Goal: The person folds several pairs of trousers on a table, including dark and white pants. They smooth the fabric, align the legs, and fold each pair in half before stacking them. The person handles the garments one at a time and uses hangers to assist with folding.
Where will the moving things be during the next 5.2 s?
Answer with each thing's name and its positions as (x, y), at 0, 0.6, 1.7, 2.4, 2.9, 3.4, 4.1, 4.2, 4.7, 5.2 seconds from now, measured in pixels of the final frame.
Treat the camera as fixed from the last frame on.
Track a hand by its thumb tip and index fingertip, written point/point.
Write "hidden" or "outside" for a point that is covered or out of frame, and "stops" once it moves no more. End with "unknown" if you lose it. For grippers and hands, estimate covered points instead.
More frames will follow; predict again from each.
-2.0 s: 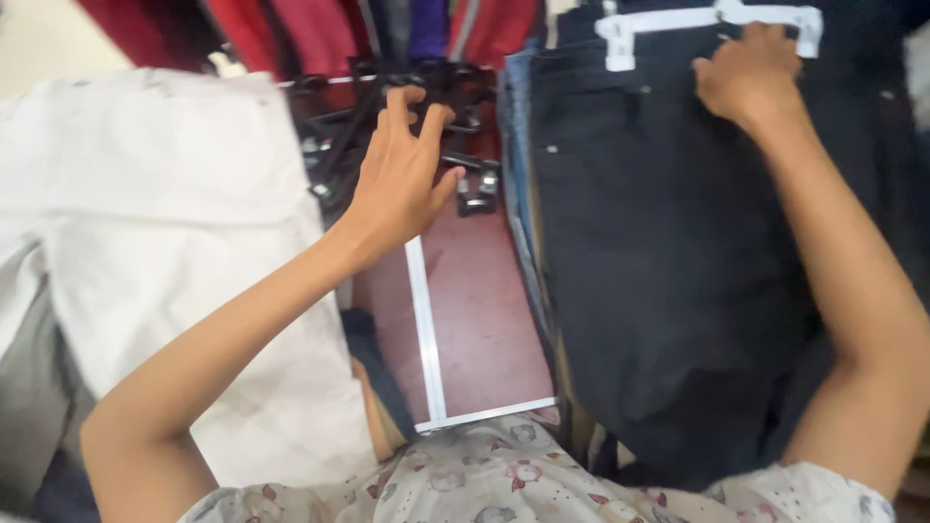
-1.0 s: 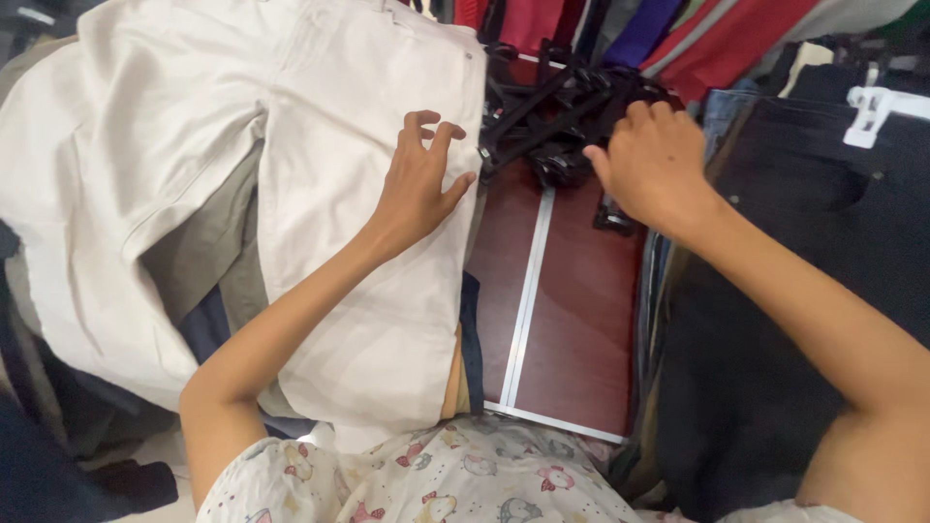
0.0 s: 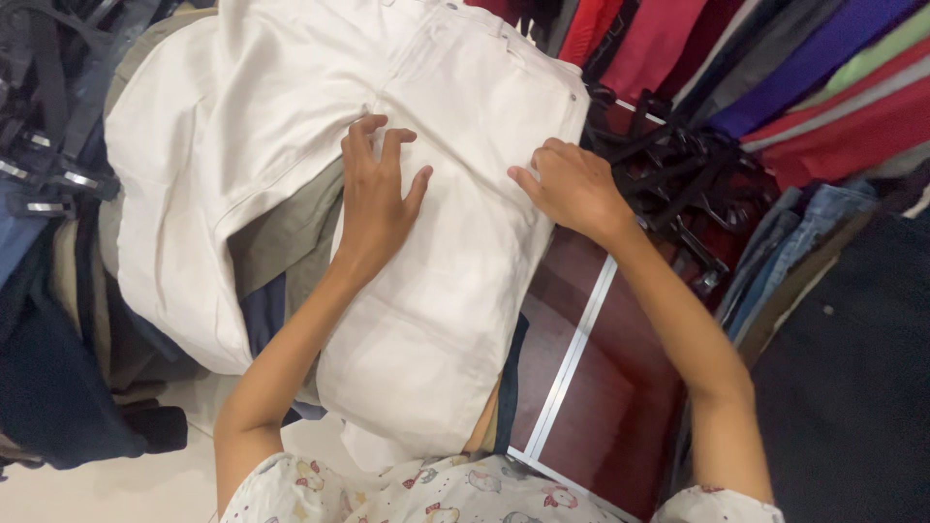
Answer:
white trousers: (407, 153) (407, 153) (407, 153) (387, 157) (390, 169) (414, 184) (384, 199) (384, 200) (464, 188) (484, 207)
left hand: (428, 174)/(410, 139) (301, 165)/(294, 121) (311, 143)/(294, 96) (299, 119)/(297, 101) (327, 140)/(322, 118) (385, 178)/(382, 152) (322, 237)/(334, 182) (333, 226)/(342, 187) (439, 243)/(458, 216) (501, 295)/(502, 249)
right hand: (512, 172)/(546, 181) (517, 160)/(535, 160) (516, 187)/(530, 149) (501, 200)/(525, 135) (522, 147)/(531, 103) (522, 154)/(530, 100) (521, 179)/(552, 119) (517, 184)/(536, 122) (594, 191)/(612, 102) (603, 250)/(674, 192)

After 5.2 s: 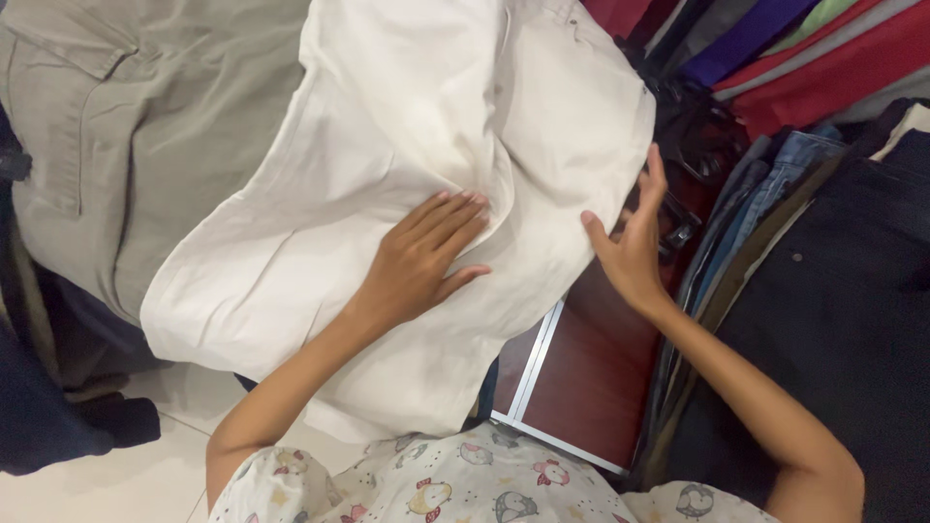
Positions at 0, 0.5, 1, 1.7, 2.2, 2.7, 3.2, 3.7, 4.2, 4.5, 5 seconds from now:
white trousers: (458, 174) (456, 198) (473, 202) (496, 206) (493, 211) (539, 205) (541, 190) (543, 202) (565, 207) (561, 204) (539, 188)
left hand: (481, 270)/(478, 222) (300, 208)/(225, 173) (330, 183)/(311, 173) (420, 154)/(399, 140) (345, 198)/(327, 181) (434, 161)/(415, 149) (450, 156)/(440, 126) (420, 234)/(408, 211) (485, 224)/(447, 234) (470, 212)/(446, 205) (391, 191)/(370, 158)
right hand: (585, 214)/(656, 149) (538, 294)/(540, 298) (582, 261)/(572, 274) (605, 243)/(601, 247) (555, 306)/(553, 318) (750, 211)/(736, 206) (679, 247)/(696, 273) (598, 283)/(605, 236) (607, 286)/(608, 272) (690, 259)/(682, 260) (762, 214)/(734, 212)

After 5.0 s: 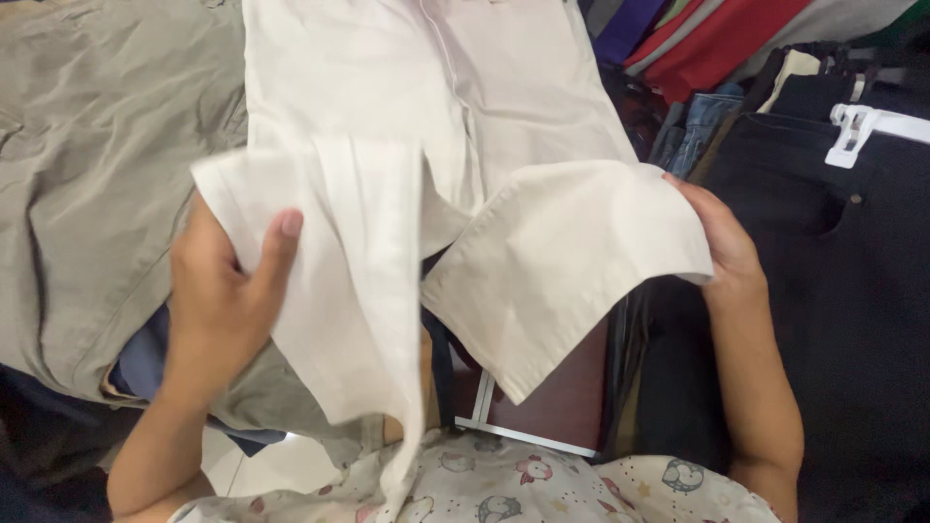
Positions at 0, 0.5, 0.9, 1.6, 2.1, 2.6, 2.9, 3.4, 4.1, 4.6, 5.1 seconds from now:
white trousers: (458, 189) (455, 186) (448, 171) (426, 156) (430, 155) (426, 158) (433, 162) (451, 155) (547, 256) (518, 264) (522, 245)
left hand: (296, 216)/(271, 187) (345, 149)/(255, 81) (332, 97)/(306, 32) (318, 110)/(247, 62) (314, 110)/(249, 69) (317, 108)/(243, 65) (327, 109)/(233, 61) (331, 83)/(277, 20) (418, 175)/(394, 106) (392, 220)/(352, 187) (419, 82)/(369, 39)
right hand: (673, 179)/(649, 181) (643, 188)/(654, 166) (696, 126)/(641, 67) (528, 141)/(590, 60) (537, 142)/(598, 65) (536, 145)/(593, 70) (539, 141)/(590, 76) (543, 128)/(603, 24) (662, 286)/(771, 159) (647, 258)/(698, 213) (676, 177)/(713, 152)

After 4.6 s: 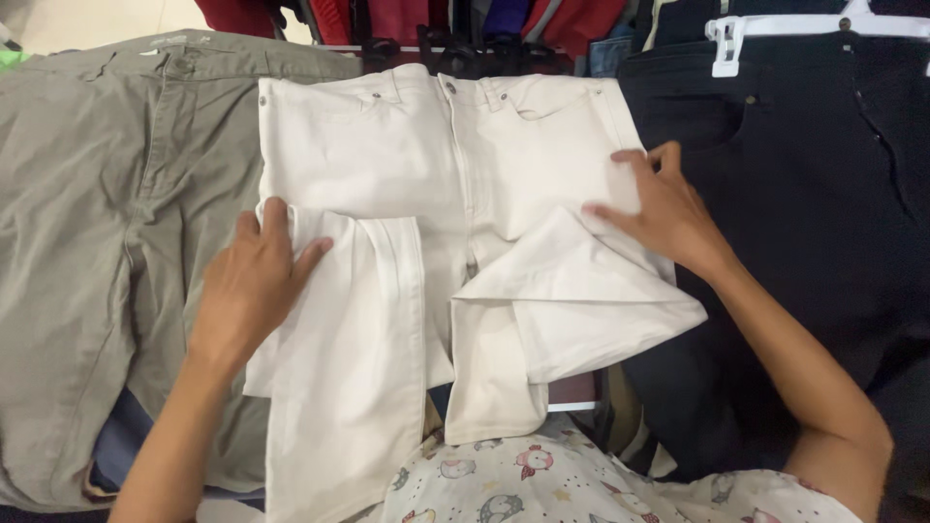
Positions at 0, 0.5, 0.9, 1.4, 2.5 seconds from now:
white trousers: (465, 254) (464, 235) (470, 234) (470, 216) (480, 272)
left hand: (327, 244)/(278, 222) (318, 101)/(253, 70) (322, 120)/(287, 78) (310, 99)/(243, 28) (369, 133)/(327, 77)
right hand: (586, 217)/(623, 161) (591, 134)/(618, 101) (599, 134)/(636, 100) (666, 131)/(689, 132) (558, 151)/(574, 117)

